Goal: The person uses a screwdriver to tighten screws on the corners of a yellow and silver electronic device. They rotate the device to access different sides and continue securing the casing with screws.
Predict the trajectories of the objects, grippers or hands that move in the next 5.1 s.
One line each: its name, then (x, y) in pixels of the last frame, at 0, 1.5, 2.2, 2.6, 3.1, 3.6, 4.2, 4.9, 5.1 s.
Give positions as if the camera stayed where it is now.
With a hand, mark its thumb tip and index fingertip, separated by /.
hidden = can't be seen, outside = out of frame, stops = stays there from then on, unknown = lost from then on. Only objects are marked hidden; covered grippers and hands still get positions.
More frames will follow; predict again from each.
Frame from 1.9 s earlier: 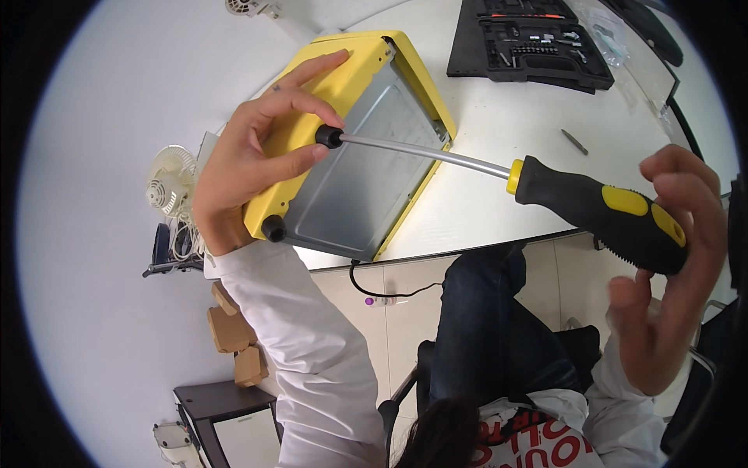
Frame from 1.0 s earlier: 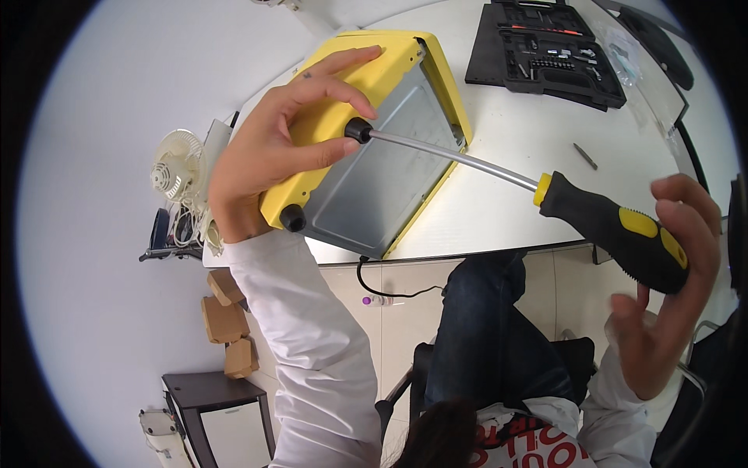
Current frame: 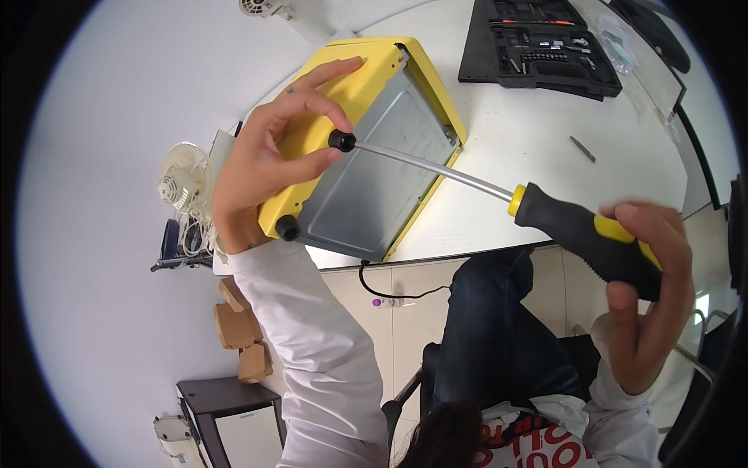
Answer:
black and yellow screwdriver: (532, 207) (529, 171) (509, 220) (505, 245) (506, 239) (519, 217) (541, 241) (543, 191) (551, 198)
left hand: (332, 161)/(345, 131) (341, 157)/(344, 91) (330, 155)/(334, 127) (330, 154)/(334, 132) (329, 155)/(330, 134) (331, 155)/(332, 127) (332, 149)/(333, 121) (345, 142)/(338, 124) (345, 145)/(338, 126)
right hand: (585, 294)/(625, 216) (617, 246)/(635, 191) (577, 295)/(622, 240) (553, 293)/(561, 254) (566, 309)/(585, 281) (603, 267)/(652, 218) (622, 268)/(685, 228) (648, 211)/(653, 150) (666, 222)/(670, 162)

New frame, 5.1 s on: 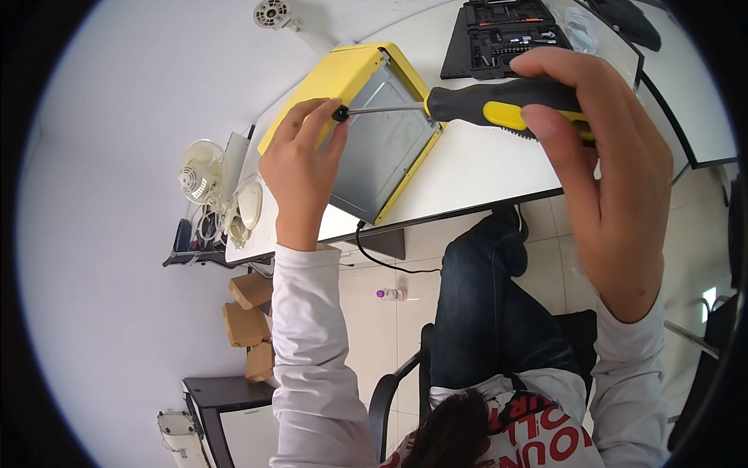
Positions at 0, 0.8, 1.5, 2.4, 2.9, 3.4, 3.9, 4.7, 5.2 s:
black and yellow screwdriver: (442, 104) (543, 243) (525, 223) (520, 223) (520, 222) (524, 221) (530, 214) (533, 208) (529, 208)
black rubber foot: (340, 113) (427, 215) hidden (418, 176) (420, 176) (421, 174) (423, 172) (367, 179) (367, 179)
left hand: (341, 123)/(335, 108) (420, 223)/(415, 206) (422, 192)/(418, 176) (417, 195)/(415, 169) (419, 195)/(415, 169) (423, 198)/(418, 169) (427, 199)/(420, 167) (370, 200)/(285, 198) (306, 173)/(294, 164)
right hand: (543, 106)/(531, 67) (594, 262)/(591, 237) (555, 255)/(562, 231) (547, 253)/(553, 228) (545, 252)/(552, 228) (550, 249)/(552, 222) (553, 242)/(561, 207) stops

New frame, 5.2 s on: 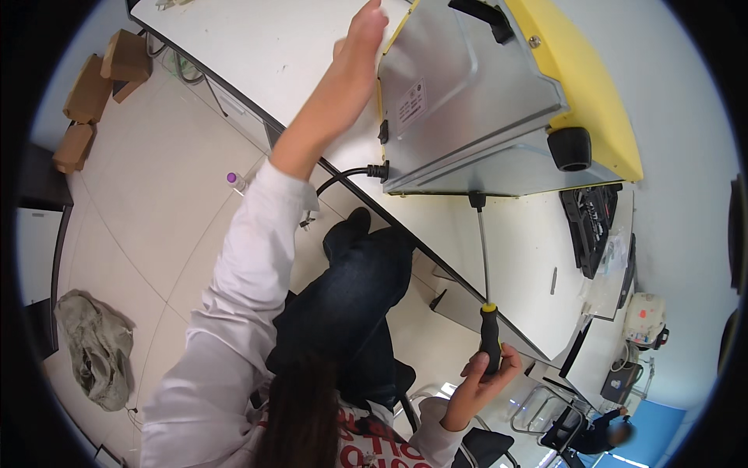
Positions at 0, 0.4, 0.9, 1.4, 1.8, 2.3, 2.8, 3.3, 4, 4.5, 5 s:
black and yellow screwdriver: (489, 314) (489, 316) (516, 301) (523, 295) (521, 294) (520, 293) (518, 293) (514, 292) (514, 293) (517, 292) (524, 287)
left hand: (436, 59)/(387, 1) (435, 60)/(404, 33) (437, 73)/(402, 10) (449, 111)/outside (427, 230)/(378, 13) (424, 210)/(387, 17) (420, 210)/(395, 25) (420, 207)/(398, 24) (430, 203)/(402, 15) (432, 198)/(405, 18) (429, 203)/(415, 20)
right hand: (482, 354)/(506, 343) (477, 352)/(502, 341) (513, 339)/(538, 327) (523, 334)/(546, 321) (519, 332)/(546, 314) (530, 334)/(540, 317) (517, 333)/(541, 318) (527, 332)/(537, 312) (517, 328)/(526, 311) (513, 327)/(538, 311) (527, 327)/(550, 312)

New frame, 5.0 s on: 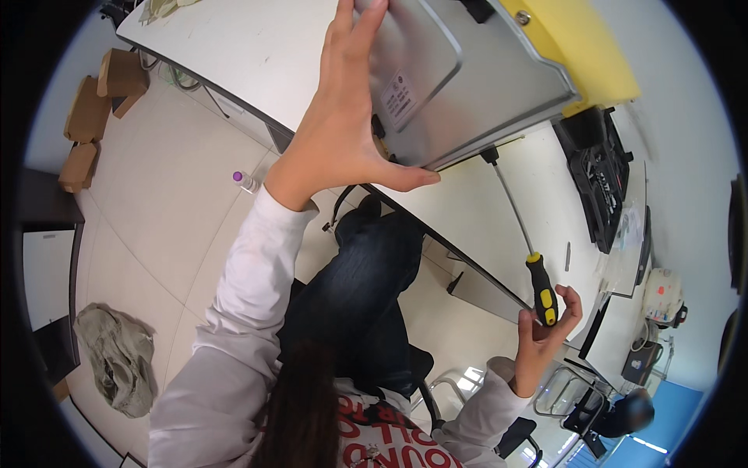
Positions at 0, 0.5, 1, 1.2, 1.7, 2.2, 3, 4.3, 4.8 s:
black and yellow screwdriver: (535, 263) (529, 263) (527, 262) (526, 260) (526, 260) (516, 260) (514, 257) (510, 259) (512, 263)
yellow and silver toaster oven: (491, 70) (480, 70) (471, 68) (470, 69) (467, 69) (468, 62) hidden hidden (470, 58)
right hand: (541, 306)/(565, 289) (528, 309)/(566, 289) (525, 316)/(561, 292) (525, 317)/(557, 294) (522, 316)/(560, 297) (516, 319)/(554, 296) (517, 314)/(549, 293) (511, 306)/(534, 282) (517, 309)/(532, 287)

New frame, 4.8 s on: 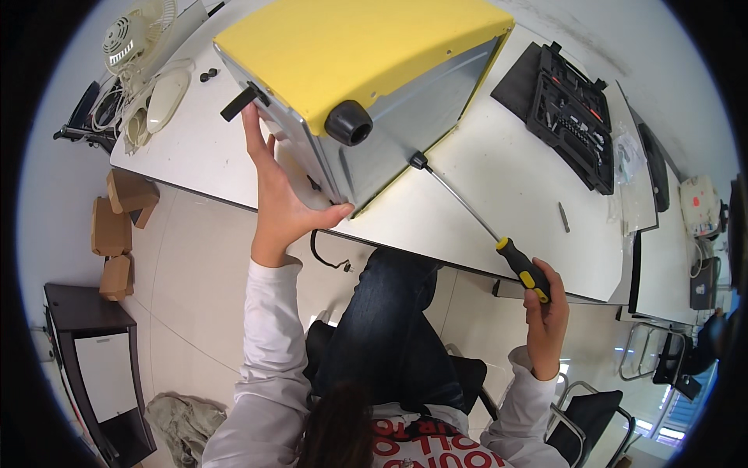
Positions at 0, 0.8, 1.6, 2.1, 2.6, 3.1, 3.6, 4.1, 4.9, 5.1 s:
black and yellow screwdriver: (506, 248) (503, 244) (507, 283) (527, 229) (518, 232) (508, 306) (498, 396) (503, 414) (501, 412) (481, 409)
black rubber foot: (213, 73) (213, 73) (213, 73) (213, 73) (212, 65) (203, 174) (300, 350) (335, 385) (368, 363) (349, 355)
left hand: (358, 207)/(252, 108) (356, 206)/(252, 108) (230, 126)/(204, 108) (222, 83)/(207, 77) (217, 69)/(211, 66) (207, 196)/(208, 159) (327, 367)/(285, 313) (360, 385)/(320, 361) (370, 364)/(348, 353) (357, 358)/(338, 341)
right hand: (527, 291)/(535, 264) (524, 289)/(531, 264) (501, 335)/(498, 304) (510, 283)/(510, 243) (504, 288)/(501, 243) (508, 367)/(513, 308) (506, 443)/(526, 391) (510, 445)/(532, 419) (509, 444)/(529, 422) (490, 440)/(508, 419)

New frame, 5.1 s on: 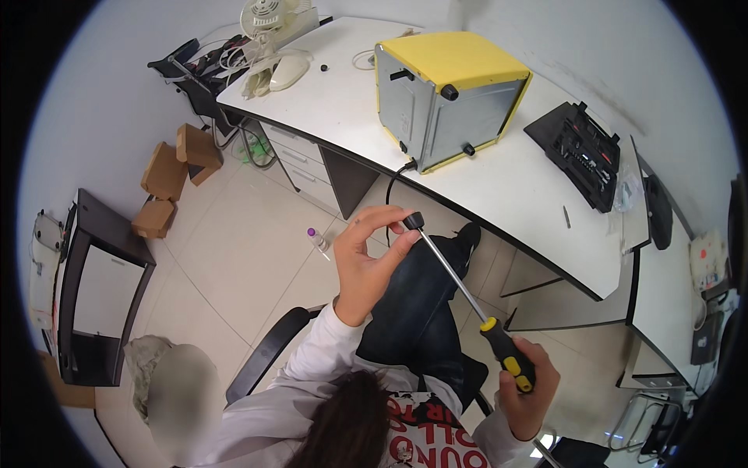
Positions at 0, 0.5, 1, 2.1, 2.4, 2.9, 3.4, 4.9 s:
black and yellow screwdriver: (492, 330) (455, 322) (435, 315) (483, 323) (483, 323) (481, 321) (479, 313) (490, 268)
black rubber foot: (413, 221) (399, 214) (360, 201) (452, 202) (467, 201) (467, 204) (466, 207) (451, 176)
left hand: (412, 237)/(407, 213) (402, 225)/(398, 207) (361, 205)/(364, 195) (436, 211)/(440, 200) (443, 209)/(449, 197) (443, 214)/(444, 199) (444, 215)/(445, 204) (448, 179)/(453, 181)
right hand: (495, 374)/(514, 341) (457, 364)/(474, 333) (444, 355)/(454, 324) (487, 360)/(501, 330) (486, 364)/(501, 331) (483, 364)/(499, 331) (477, 357)/(495, 325) (491, 309)/(504, 276)

